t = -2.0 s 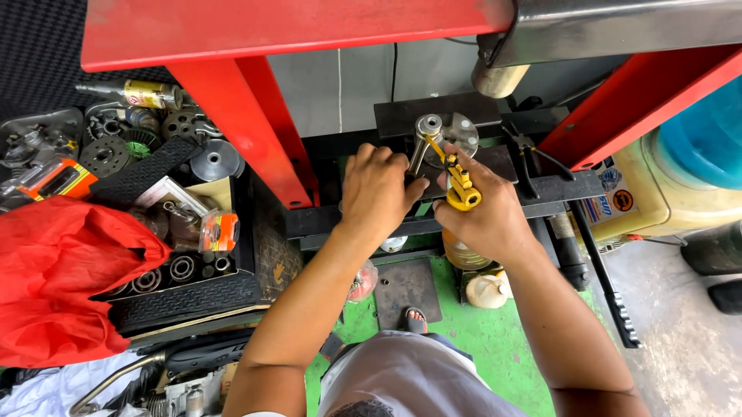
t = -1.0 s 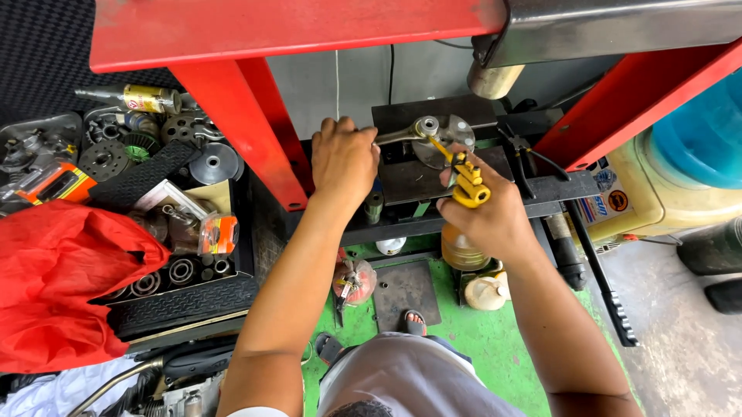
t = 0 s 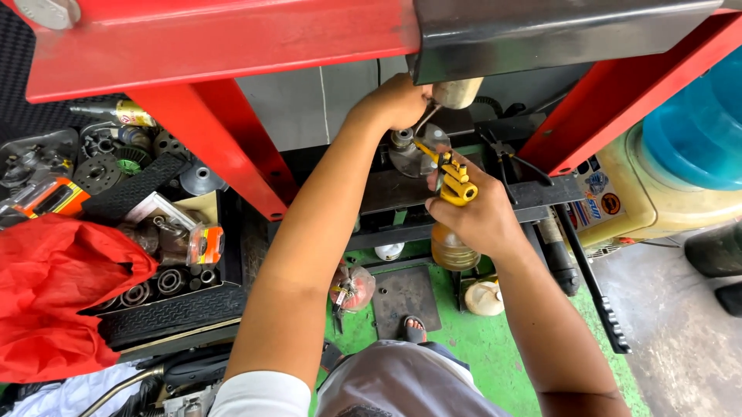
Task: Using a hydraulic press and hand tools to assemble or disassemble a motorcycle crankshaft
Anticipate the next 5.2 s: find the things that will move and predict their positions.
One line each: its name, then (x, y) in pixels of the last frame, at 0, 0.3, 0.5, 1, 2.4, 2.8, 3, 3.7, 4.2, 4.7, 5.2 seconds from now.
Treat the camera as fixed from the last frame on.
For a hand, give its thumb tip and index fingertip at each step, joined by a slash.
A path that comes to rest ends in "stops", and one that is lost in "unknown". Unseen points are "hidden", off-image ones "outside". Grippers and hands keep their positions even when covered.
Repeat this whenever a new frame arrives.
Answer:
yellow pump oil can: (456, 211) (456, 212) (451, 218) (452, 225) (482, 241) (489, 247) (492, 248) (508, 285) (485, 273) (488, 313) (556, 302)
red cloth bag: (58, 295) (58, 295) (58, 295) (58, 295) (58, 295) (58, 295) (58, 295) (58, 295) (46, 278) (38, 296) (73, 295)
left hand: (414, 99)/(440, 107) (433, 100)/(455, 114) (407, 97)/(425, 99) (351, 141)/(348, 140) (374, 163)/(378, 152) (394, 167)/(405, 154) (379, 165)/(382, 158) (240, 276)/(231, 261) (36, 324)/outside (28, 333)/outside (349, 168)/(340, 143)
right hand: (431, 203)/(435, 154) (431, 204)/(435, 154) (428, 209)/(429, 156) (430, 222)/(435, 163) (453, 239)/(460, 176) (459, 248)/(467, 180) (462, 248)/(470, 181) (495, 280)/(491, 211) (484, 256)/(468, 228) (478, 312)/(498, 237) (540, 303)/(577, 233)

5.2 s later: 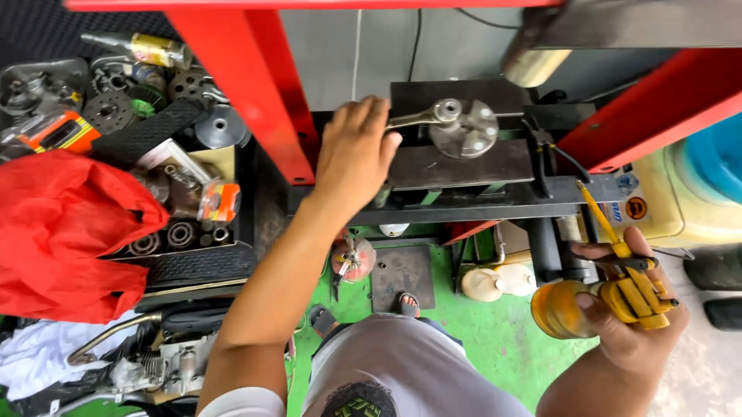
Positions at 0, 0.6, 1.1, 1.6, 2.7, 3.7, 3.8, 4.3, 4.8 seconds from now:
yellow pump oil can: (603, 305) (676, 294) (601, 95) (580, 71) (577, 90) stops
red cloth bag: (64, 234) (64, 234) (64, 234) (64, 234) (64, 234) (54, 238) (53, 231) (1, 232) (4, 240)
left hand: (394, 137)/(387, 108) (389, 103)/(393, 93) (394, 103)/(400, 98) (388, 106)/(397, 96) (395, 109)/(393, 104) (139, 284)/(113, 313) (140, 266)/(118, 300) outside outside
right hand: (582, 303)/(635, 236) (660, 282)/(734, 232) (569, 107)/(631, 63) (562, 69)/(617, 42) (544, 137)/(541, 113) (349, 282)/(330, 255) (291, 295)/(270, 270) (38, 263)/(3, 268) (21, 212)/(25, 202)

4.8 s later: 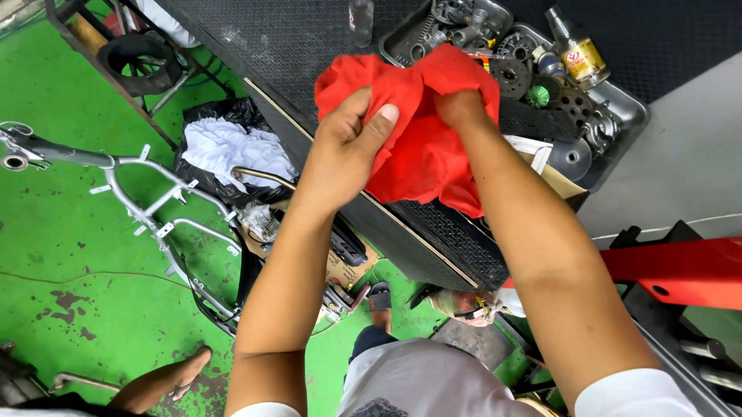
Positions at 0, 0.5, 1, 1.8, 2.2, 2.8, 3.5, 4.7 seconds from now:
crankshaft half with empty pin hole: hidden hidden (387, 91) (619, 246) (693, 332) outside outside outside
red cloth bag: (412, 130) (402, 116) (405, 112) (412, 125) stops
left hand: (395, 106)/(404, 94) (385, 111)/(373, 58) (368, 70)/(360, 31) (570, 137)/(566, 85) (741, 413)/outside outside outside outside
right hand: (403, 103)/(405, 95) (373, 96)/(386, 91) (404, 75)/(403, 82) (647, 217)/(635, 211) (715, 334)/(700, 325) outside outside outside

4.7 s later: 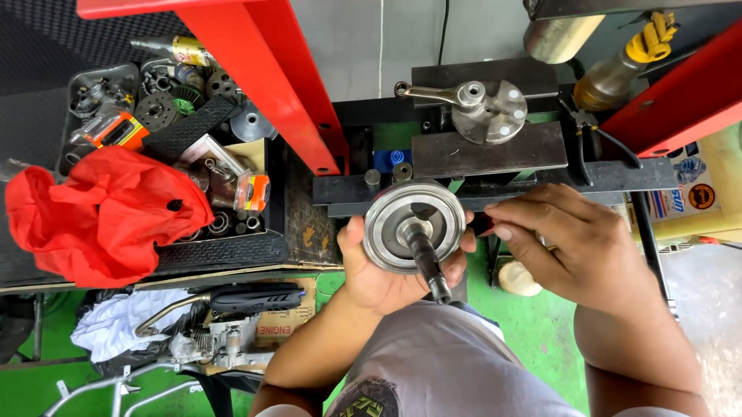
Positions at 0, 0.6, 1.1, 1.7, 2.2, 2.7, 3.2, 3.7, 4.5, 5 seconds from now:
crankshaft half with connecting rod: (488, 111) (488, 111) (487, 106) (486, 102) (496, 107) (556, 158) (668, 253) (711, 282) (684, 244) (670, 236)
crankshaft half with empty pin hole: (414, 227) (402, 238) (364, 248) (350, 244) (347, 247) (355, 217) (472, 94) (486, 106) (488, 112) (488, 112)
left hand: (356, 221)/(453, 208) (353, 254)/(434, 213) (339, 283)/(385, 224) (306, 259)/(384, 216) (285, 248)/(397, 226) (318, 239)/(383, 183) (484, 141)/(460, 45) (490, 146)/(486, 67) (451, 163)/(459, 143) (450, 164)/(457, 151)
right hand: (501, 229)/(494, 209) (532, 183)/(548, 139) (446, 133)/(471, 77) (447, 122)/(476, 81) (462, 128)/(482, 76) (512, 160)/(549, 124) (685, 267)/(727, 223) outside outside (734, 245)/(730, 200)

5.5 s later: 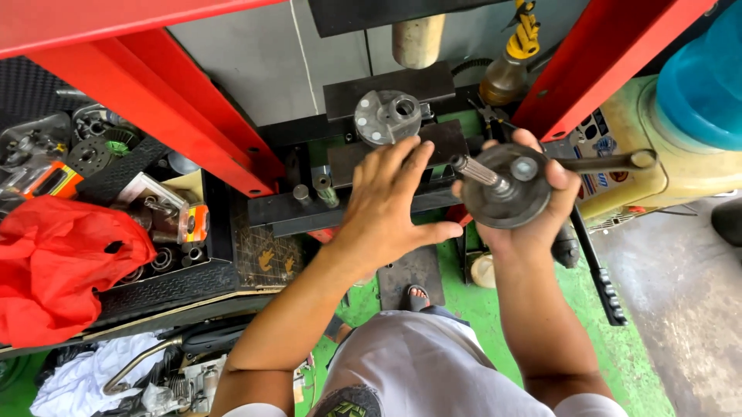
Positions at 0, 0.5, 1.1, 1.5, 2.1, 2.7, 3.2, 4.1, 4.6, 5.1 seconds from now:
crankshaft half with connecting rod: (506, 185) (499, 186) (507, 188) (461, 238) (400, 225) (388, 222) (387, 222) (376, 223) (375, 222) (394, 242)
left hand: (457, 226)/(426, 142) (423, 137)/(385, 83) (375, 106)/(356, 71) (324, 69)/(332, 78) (342, 49)/(366, 82) (351, 55)/(367, 83) (354, 57)/(368, 83) (347, 57)/(362, 79) (341, 58)/(358, 83) (320, 77)/(324, 58)
right hand: (551, 165)/(519, 137) (546, 167)/(506, 138) (556, 172)/(515, 145) (495, 219)/(456, 199) (427, 211)/(400, 191) (416, 210)/(388, 188) (414, 211)/(391, 187) (402, 214)/(386, 196) (402, 212)/(384, 192) (422, 226)/(400, 211)

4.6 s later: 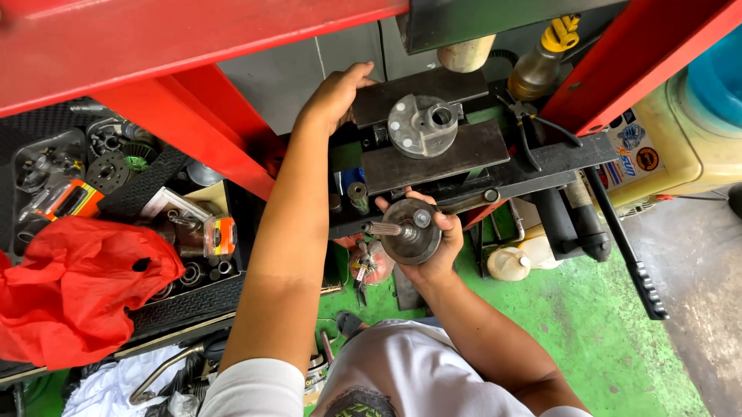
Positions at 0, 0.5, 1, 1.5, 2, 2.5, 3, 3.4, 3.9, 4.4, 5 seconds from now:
crankshaft half with connecting rod: (410, 231) (436, 252) (450, 236) (469, 235) (510, 233) (520, 229) (495, 223) (427, 157) (429, 108) stops
left hand: (368, 63)/(382, 87) (355, 87)/(357, 66) (443, 280)/(411, 227) (488, 247)/(407, 191) (526, 245)/(449, 186) (545, 250)/(464, 178) (510, 246)/(451, 173) (448, 164)/(404, 121) (445, 107)/(432, 93) (446, 98)/(408, 70) (445, 98)/(420, 95)
right hand: (438, 219)/(417, 199) (464, 235)/(440, 220) (493, 219)/(441, 189) (514, 221)/(468, 192) (551, 237)/(517, 202) (567, 229)/(527, 191) (536, 239)/(494, 185) (468, 132)/(442, 131) (462, 83)/(456, 102) (464, 88)/(469, 115) (445, 86)/(459, 107)

